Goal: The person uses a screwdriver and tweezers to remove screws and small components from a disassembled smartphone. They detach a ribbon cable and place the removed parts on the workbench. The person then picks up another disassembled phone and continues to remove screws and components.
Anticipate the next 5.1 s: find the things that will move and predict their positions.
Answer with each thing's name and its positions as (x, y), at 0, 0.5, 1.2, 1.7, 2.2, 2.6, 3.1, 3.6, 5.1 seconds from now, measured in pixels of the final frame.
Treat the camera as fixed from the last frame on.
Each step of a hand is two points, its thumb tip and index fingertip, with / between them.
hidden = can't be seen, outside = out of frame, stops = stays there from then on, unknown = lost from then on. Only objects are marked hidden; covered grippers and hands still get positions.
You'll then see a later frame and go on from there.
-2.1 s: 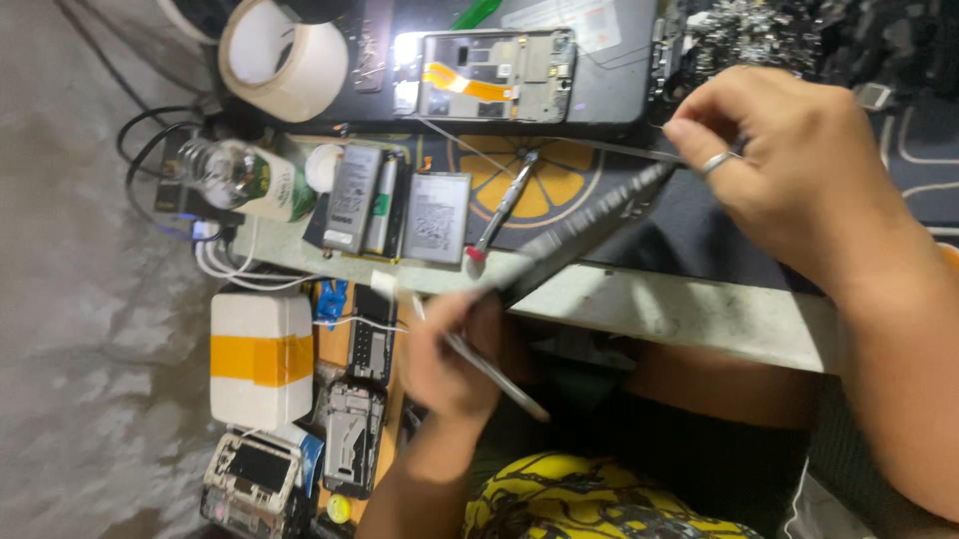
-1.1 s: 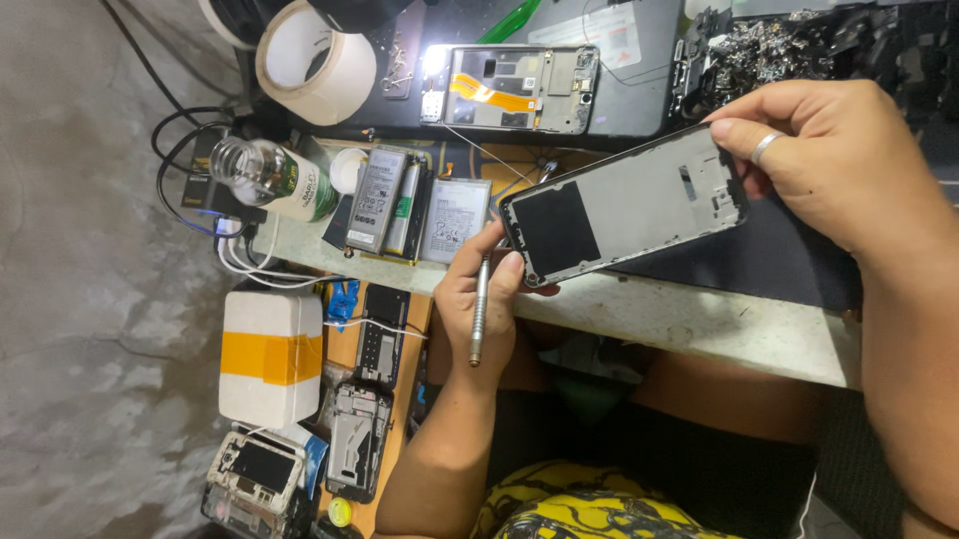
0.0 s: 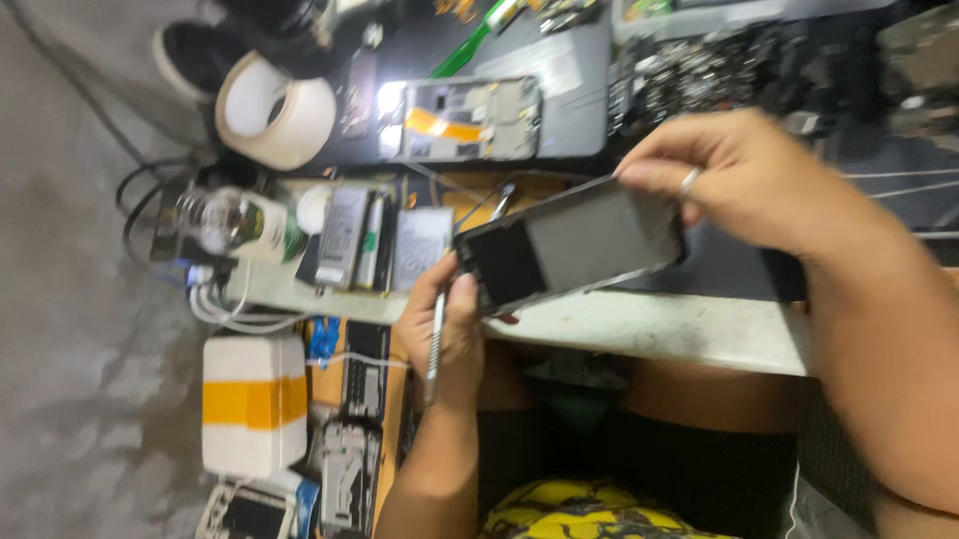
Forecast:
silver craft knife: (439, 329) (454, 328) (464, 329) (467, 325) (471, 331) (469, 328) (476, 321) (476, 320) (518, 217)
opened phone chassis with pink sticker: hidden (910, 269) (910, 269) (910, 269) (885, 274) (638, 245) (600, 225) (604, 235) (608, 233)
orange ribbon cable: hidden (908, 258) (908, 258) (908, 258) (895, 247) (611, 252) (580, 217) (583, 228) (589, 228)
left hand: (466, 277)/(466, 248) (480, 277)/(480, 247) (491, 278)/(489, 252) (496, 277)/(496, 253) (498, 281)/(496, 260) (498, 286)/(490, 267) (511, 282)/(499, 267) (509, 281)/(497, 265) (503, 254)/(504, 220)
right hand: (642, 171)/(630, 176) (794, 69)/(777, 68) (803, 226)/(825, 199) (821, 291)/(867, 264) (844, 325)/(879, 295) (552, 316)/(544, 268) (638, 274)/(600, 203) (631, 289)/(609, 219) (610, 270)/(610, 228)

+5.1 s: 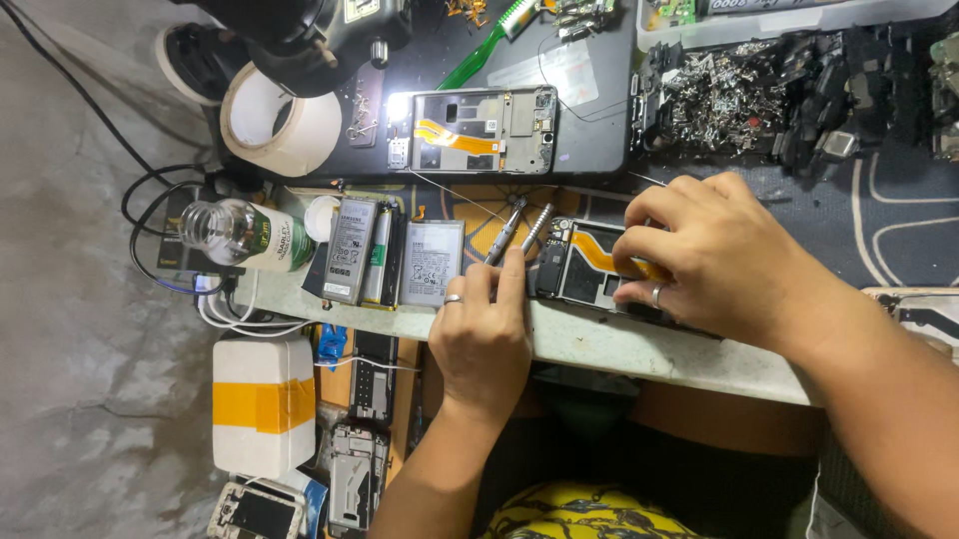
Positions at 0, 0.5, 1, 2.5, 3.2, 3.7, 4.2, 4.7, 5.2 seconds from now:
red-capped screwdriver: (501, 244) (496, 243) (502, 245) (501, 203) (484, 269) (497, 262) (495, 263) (497, 268) (523, 293)
left hand: (510, 280)/(512, 245) (490, 275)/(481, 251) (481, 294)/(475, 267) (492, 209)/(426, 185) (486, 272)/(418, 270) (502, 255)/(437, 244) (506, 253)/(439, 233) (511, 258)/(444, 232) (544, 278)/(504, 254)
right hand: (622, 302)/(624, 258) (622, 296)/(623, 261) (612, 278)/(605, 226) (637, 254)/(647, 223) (634, 326)/(600, 237) (639, 327)/(613, 239) (646, 325)/(618, 254) (641, 322)/(621, 258) (636, 316)/(615, 252)

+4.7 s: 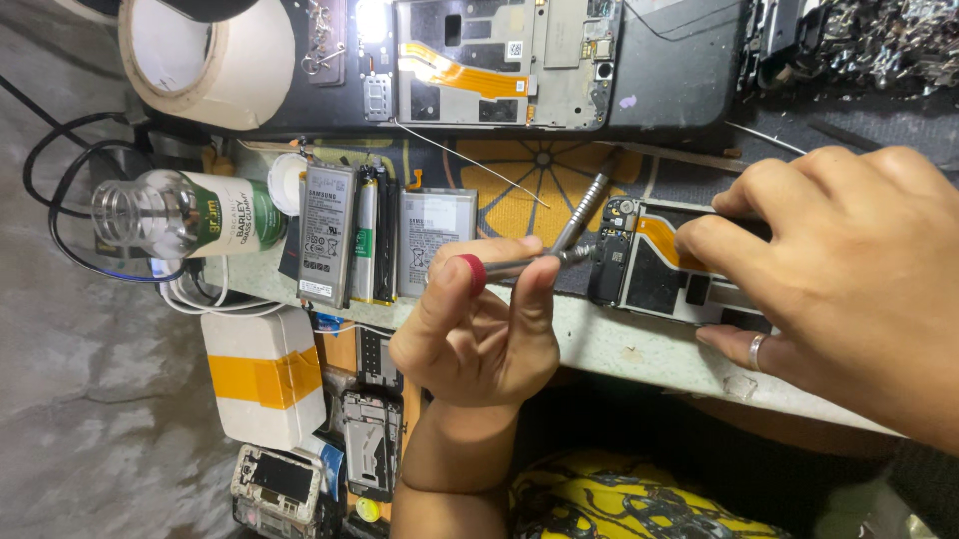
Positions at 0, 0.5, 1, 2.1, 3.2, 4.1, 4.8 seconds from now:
red-capped screwdriver: (524, 266) (565, 316) (560, 321) (566, 329) (573, 331) (563, 349) (578, 359)
opened phone chassis with pink sticker: (697, 269) (697, 263) (702, 268) (711, 273) (710, 272) (704, 283) (681, 317)
left hand: (548, 271)/(447, 267) (602, 322)/(547, 318) (595, 318)/(540, 320) (595, 322)/(551, 337) (612, 325)/(569, 340) (619, 337)/(555, 346) (635, 342)/(568, 361)
right hand: (719, 333)/(702, 247) (712, 323)/(695, 238) (708, 327)/(631, 230) (707, 332)/(633, 234) (706, 330)/(635, 236) (715, 338)/(639, 235) (651, 354)/(609, 263)

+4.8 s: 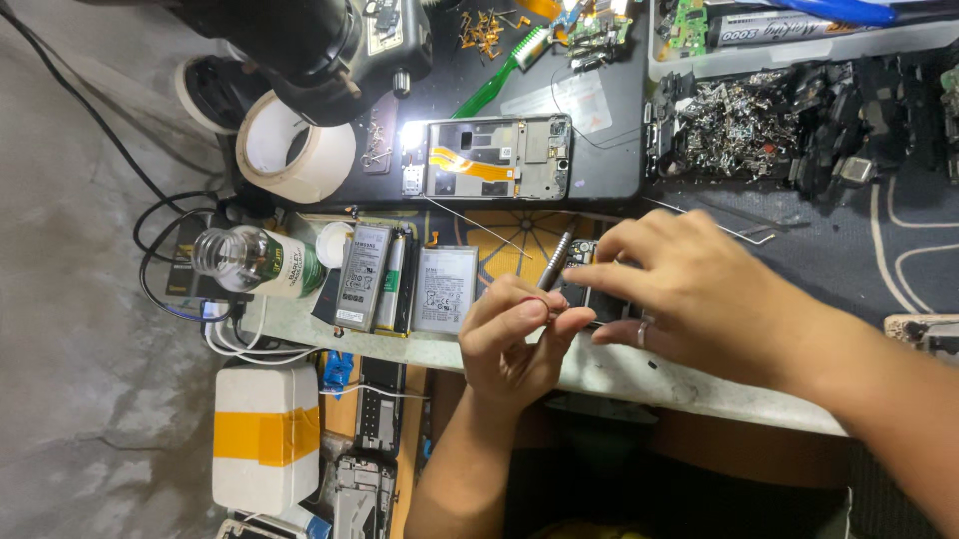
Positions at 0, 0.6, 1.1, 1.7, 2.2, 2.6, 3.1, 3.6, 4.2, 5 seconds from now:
red-capped screwdriver: (548, 311) (555, 314) (549, 305) (550, 314) (556, 305) (547, 296) (524, 299) (515, 300) (510, 298) (508, 289)
opened phone chassis with pink sticker: (614, 287) (638, 279) (641, 281) (641, 283) (640, 284) (624, 285) (629, 286) (629, 289) (661, 284) (644, 288)
left hand: (588, 310)/(540, 296) (593, 321)/(542, 307) (578, 312)/(544, 301) (574, 318)/(533, 303) (571, 309)/(537, 300) (567, 304)/(532, 293) (556, 302)/(500, 286) (551, 299)/(490, 288) (540, 299)/(465, 289) (539, 293)/(459, 281)
right hand: (609, 346)/(572, 273) (620, 332)/(570, 276) (620, 331)/(565, 271) (613, 330)/(574, 274) (623, 318)/(584, 278) (623, 324)/(580, 277) (614, 329)/(587, 283) (617, 331)/(587, 284) (609, 325)/(587, 307) (614, 319)/(613, 236)

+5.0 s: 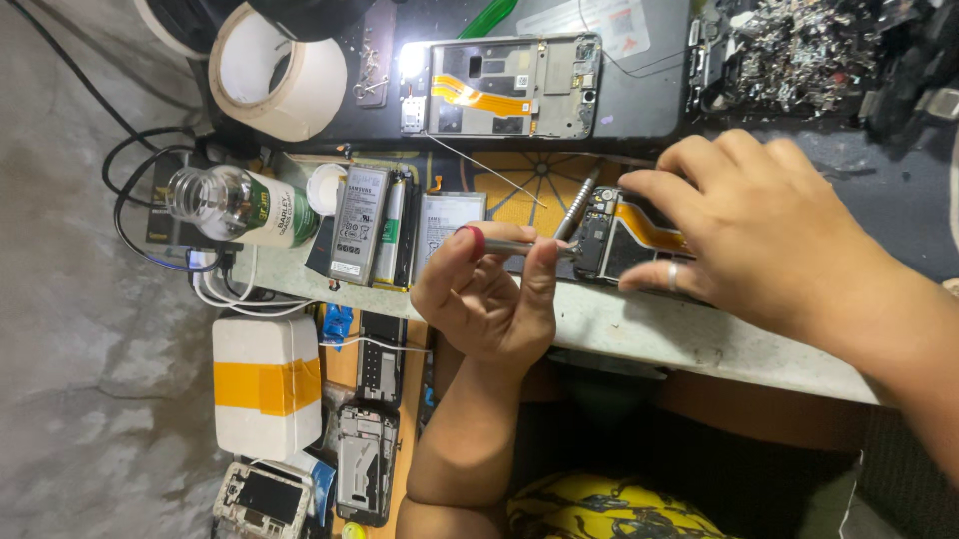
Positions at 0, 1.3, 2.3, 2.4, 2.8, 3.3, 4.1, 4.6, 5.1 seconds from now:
red-capped screwdriver: (517, 246) (530, 243) (545, 260) (544, 259) (547, 259) (518, 225) (544, 226) (534, 239) (534, 239)
opened phone chassis with pink sticker: (667, 247) (667, 266) (667, 264) (668, 266) (669, 266) (667, 257) (695, 283) (706, 278) (702, 274)
orange ribbon cable: (653, 235) (653, 235) (653, 235) (653, 235) (653, 235) (653, 235) (653, 235) (653, 235) (669, 256)
left hand: (551, 251)/(462, 236) (563, 240)/(493, 232) (580, 251)/(520, 251) (584, 254)/(521, 250) (585, 256)/(510, 254) (528, 238)/(505, 248) (563, 256)/(554, 240) (746, 298)/(723, 290) (744, 292)/(733, 300)
right hand: (631, 280)/(636, 187) (651, 309)/(646, 207) (651, 309)/(648, 207) (650, 309)/(647, 208) (649, 309)/(648, 209) (651, 303)/(657, 198) (708, 222)/(671, 205) (713, 222)/(703, 208) (709, 221)/(699, 210)

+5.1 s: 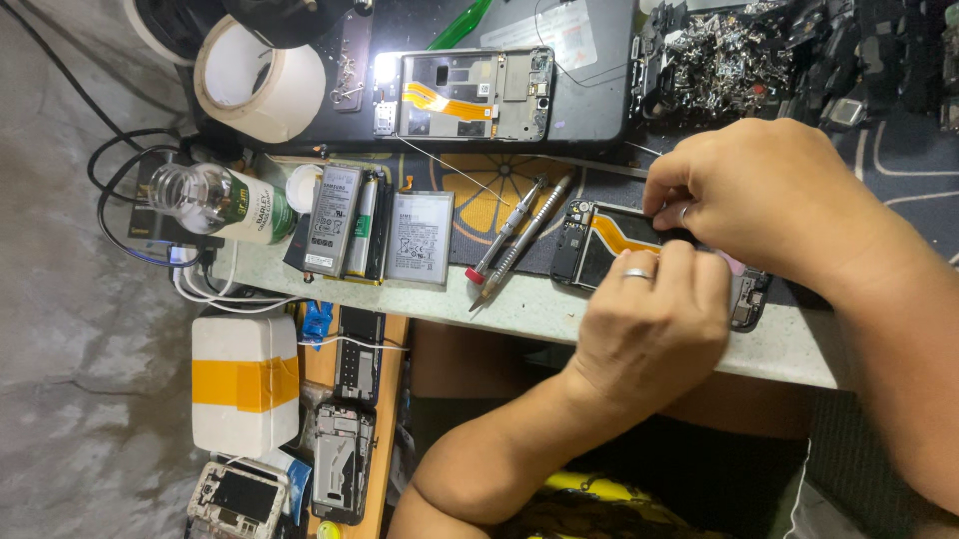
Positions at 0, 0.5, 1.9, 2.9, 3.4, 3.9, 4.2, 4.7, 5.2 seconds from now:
orange ribbon cable: (629, 246) (555, 212) (610, 209) (645, 215) (644, 210) (639, 216) (652, 201) (658, 196) (651, 202)
left hand: (698, 278)/(687, 285) (533, 202)/(545, 200) (580, 260)/(564, 269) (579, 257)/(564, 274) (580, 251)/(569, 255) (592, 237)/(572, 252) (592, 240)/(584, 249) (610, 229)/(601, 245) (559, 249)/(568, 240)
right hand: (667, 215)/(658, 205) (688, 214)/(651, 202) (627, 242)/(614, 220) (641, 230)/(623, 226) (648, 222)/(618, 220) (640, 226)/(620, 222) (646, 219)/(620, 218) stops

